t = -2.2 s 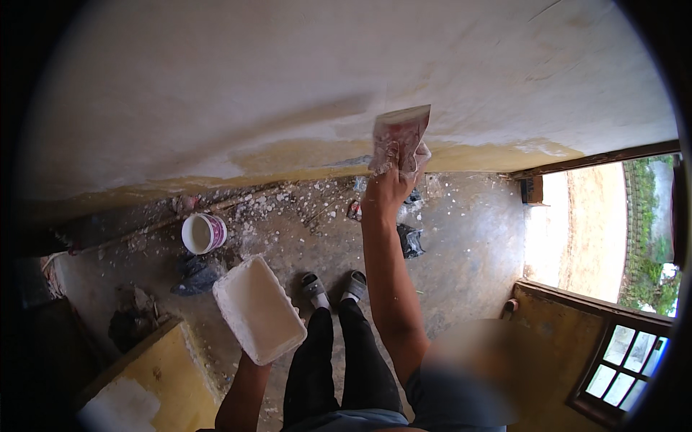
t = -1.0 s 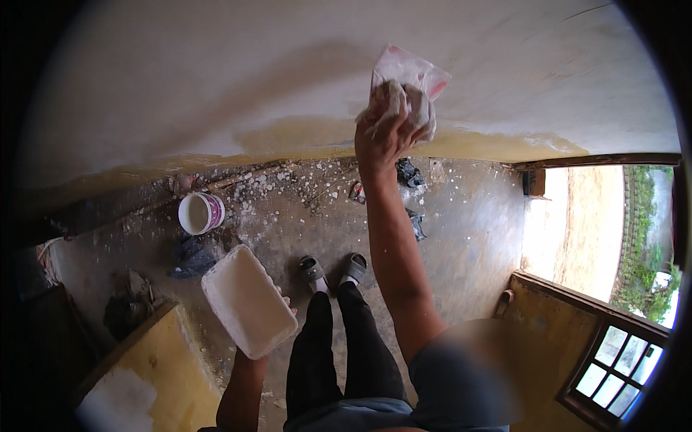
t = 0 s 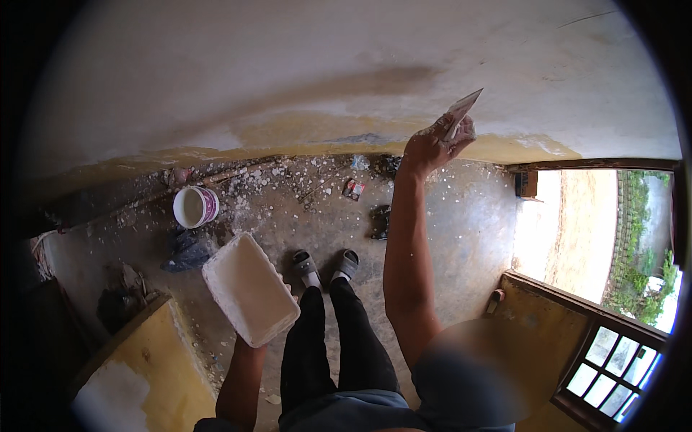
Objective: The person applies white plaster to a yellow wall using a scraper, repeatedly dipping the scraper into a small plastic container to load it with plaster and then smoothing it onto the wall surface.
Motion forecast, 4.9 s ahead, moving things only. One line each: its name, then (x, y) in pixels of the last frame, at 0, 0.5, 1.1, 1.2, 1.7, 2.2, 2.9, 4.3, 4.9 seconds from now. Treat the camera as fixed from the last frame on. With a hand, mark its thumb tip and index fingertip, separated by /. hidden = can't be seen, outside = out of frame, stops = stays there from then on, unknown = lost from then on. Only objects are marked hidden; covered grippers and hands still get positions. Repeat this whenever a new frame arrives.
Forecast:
plaster-covered red scraper: (458, 112) (420, 74) (390, 108) (456, 118) (366, 108) (513, 125) hidden (469, 271) (511, 129)
rectangular plastic plaster container: (250, 289) (249, 290) (252, 290) (255, 290) (259, 291) (269, 306) hidden (413, 308) (325, 272)
left hand: (239, 288)/(263, 268) (238, 290)/(260, 272) (242, 291)/(264, 270) (245, 292)/(267, 270) (244, 292)/(269, 268) (252, 307)/(282, 280) unknown
right hand: (432, 117)/(447, 112) (388, 105)/(406, 89) (409, 116)/(415, 112) (432, 114)/(439, 113) (406, 102)/(415, 87) (483, 122)/(486, 115) unknown

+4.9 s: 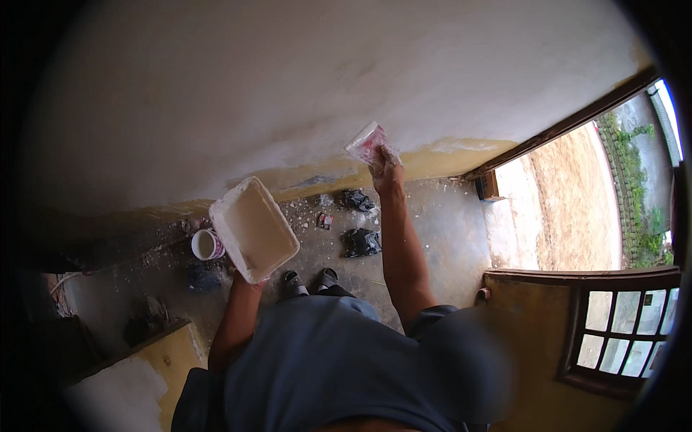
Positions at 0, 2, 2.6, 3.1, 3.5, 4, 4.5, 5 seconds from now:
plaster-covered red scraper: (372, 146) (350, 143) (414, 55) (354, 153) (394, 70) (331, 126) (418, 56) (386, 128)
rectangular plastic plaster container: (254, 229) (189, 258) (175, 258) (180, 264) (181, 268) (182, 268) (177, 275) (184, 273)
left hand: (235, 233)/(256, 214) (184, 276)/(183, 240) (200, 268)/(172, 233) (175, 275)/(180, 250) (172, 267)/(179, 243) (193, 269)/(172, 243) (171, 276)/(172, 246) (175, 283)/(185, 256)
right hand: (381, 148)/(379, 144) (358, 142)/(356, 138) (399, 61)/(417, 59) (354, 150)/(353, 150) (391, 76)/(395, 75) (332, 125)/(331, 120) (416, 59)/(427, 56) (389, 127)/(394, 127)

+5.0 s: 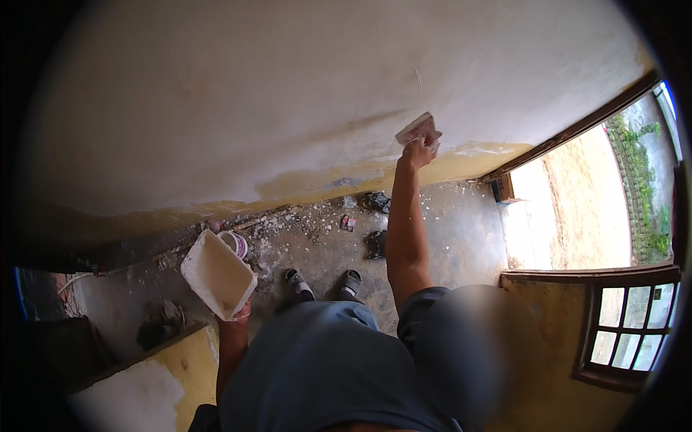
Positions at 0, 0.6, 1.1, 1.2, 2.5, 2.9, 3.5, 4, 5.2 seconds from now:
plaster-covered red scraper: (418, 132) (355, 130) (345, 138) (350, 141) (431, 84) (392, 145) (399, 109) (413, 97) (431, 121)
rectangular plastic plaster container: (218, 274) (216, 279) (209, 291) (210, 290) (224, 283) (227, 282) (219, 286) (219, 286) (268, 275)
left hand: (210, 285)/(219, 257) (203, 287)/(218, 262) (205, 302)/(216, 275) (204, 303)/(215, 277) (213, 293)/(227, 270) (213, 293)/(230, 269) (208, 294)/(224, 269) (208, 298)/(220, 271) (262, 282)/(277, 265)
right hand: (421, 131)/(425, 131) (364, 137)/(370, 131) (360, 145)/(364, 141) (346, 150)/(351, 143) (424, 91)/(432, 88) (391, 143)/(395, 140) (404, 117)/(408, 112) (411, 102)/(416, 98) (437, 125)/(438, 124)

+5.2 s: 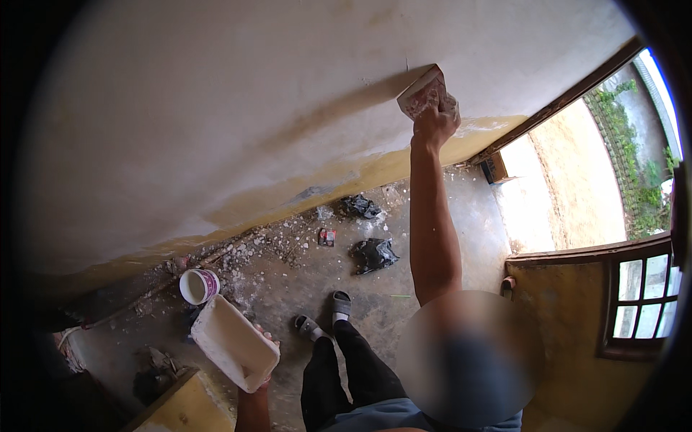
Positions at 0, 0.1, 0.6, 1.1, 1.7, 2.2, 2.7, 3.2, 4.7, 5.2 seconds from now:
plaster-covered red scraper: (426, 94) (416, 87) (417, 68) (411, 25) (324, 131) (326, 153) (336, 169) (308, 117) (273, 215) (263, 282)
rectangular plastic plaster container: (235, 342) (234, 342) (236, 352) (239, 356) (237, 362) (237, 363) (234, 364) (239, 361) (243, 357) (266, 281)
left hand: (228, 353)/(244, 326) (228, 360)/(238, 327) (226, 360)/(242, 335) (233, 362)/(246, 340) (229, 374)/(240, 347) (231, 371)/(243, 347) (230, 371)/(242, 348) (233, 368)/(245, 345) (235, 362)/(247, 340) (242, 282)/(257, 266)
right hand: (436, 98)/(436, 97) (422, 85)/(423, 83) (420, 82)/(424, 75) (411, 35)/(413, 27) (327, 146)/(328, 136) (323, 167)/(336, 157) (341, 168)/(341, 166) (301, 130)/(309, 123) (283, 216)/(284, 206) (267, 279)/(271, 263)

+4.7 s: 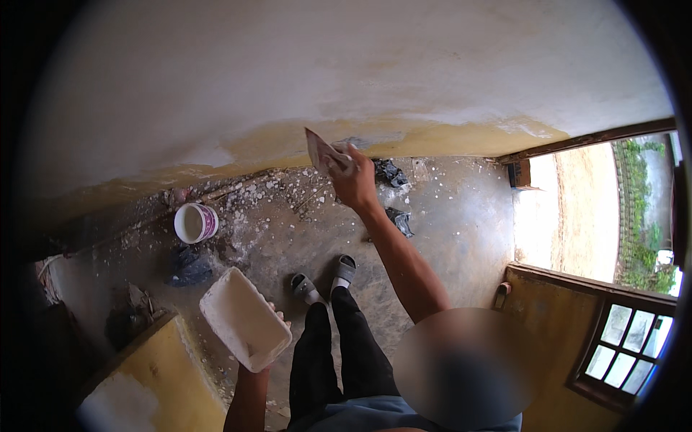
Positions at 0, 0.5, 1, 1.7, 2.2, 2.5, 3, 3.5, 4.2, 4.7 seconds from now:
plaster-covered red scraper: (325, 153) (303, 232) (332, 207) (365, 193) (392, 149) (387, 126) (470, 43) (367, 127) (471, 64) (410, 128)
rectangular plastic plaster container: (245, 319) (291, 230) (327, 211) (344, 205) (294, 185) (254, 236) (238, 258) (230, 266) (232, 264) (255, 276)
left hand: (235, 324)/(254, 298) (261, 226)/(284, 210) (295, 196)/(321, 185) (312, 188)/(342, 180) (272, 180)/(299, 157) (238, 235)/(256, 212) (223, 261)/(245, 237) (216, 270)/(234, 249) (219, 272)/(237, 249) (242, 279)/(262, 257)
right hand: (338, 157)/(342, 147) (310, 228)/(321, 209) (336, 207)/(344, 189) (366, 186)/(372, 180) (407, 149)/(408, 145) (393, 123)/(395, 120) (488, 43)/(483, 47) (376, 128)/(376, 127) (484, 88)/(478, 83) (416, 120)/(416, 118)

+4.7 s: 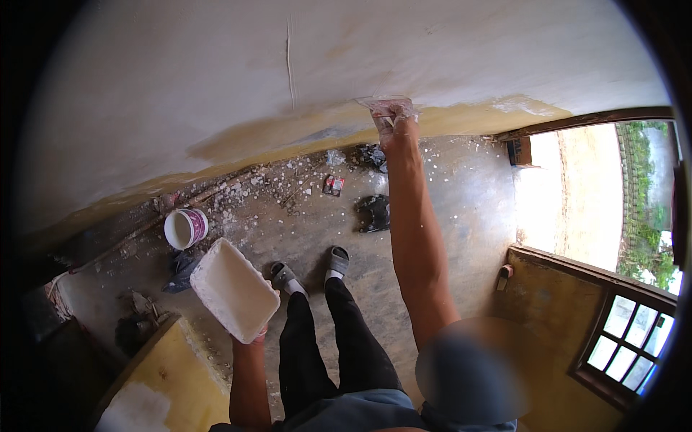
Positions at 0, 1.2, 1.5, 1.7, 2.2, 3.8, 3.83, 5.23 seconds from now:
plaster-covered red scraper: (390, 113) (367, 112) (424, 31) outside (330, 127) (300, 31) (296, 15) outside
rectangular plastic plaster container: (235, 291) (235, 304) (234, 302) (233, 300) (229, 304) (212, 307) (210, 307) (195, 311)
left hand: (222, 295)/(240, 270) (224, 311)/(237, 284) (222, 308)/(237, 284) (221, 309)/(236, 284) (222, 307)/(236, 285) (193, 316)/(207, 290) (191, 316)/(205, 289) (185, 323)/(195, 292)
right hand: (397, 105)/(397, 102) (369, 106)/(368, 104) (446, 16)/(444, 26) outside (331, 133)/(330, 131) (329, 6)/(320, 16) outside outside

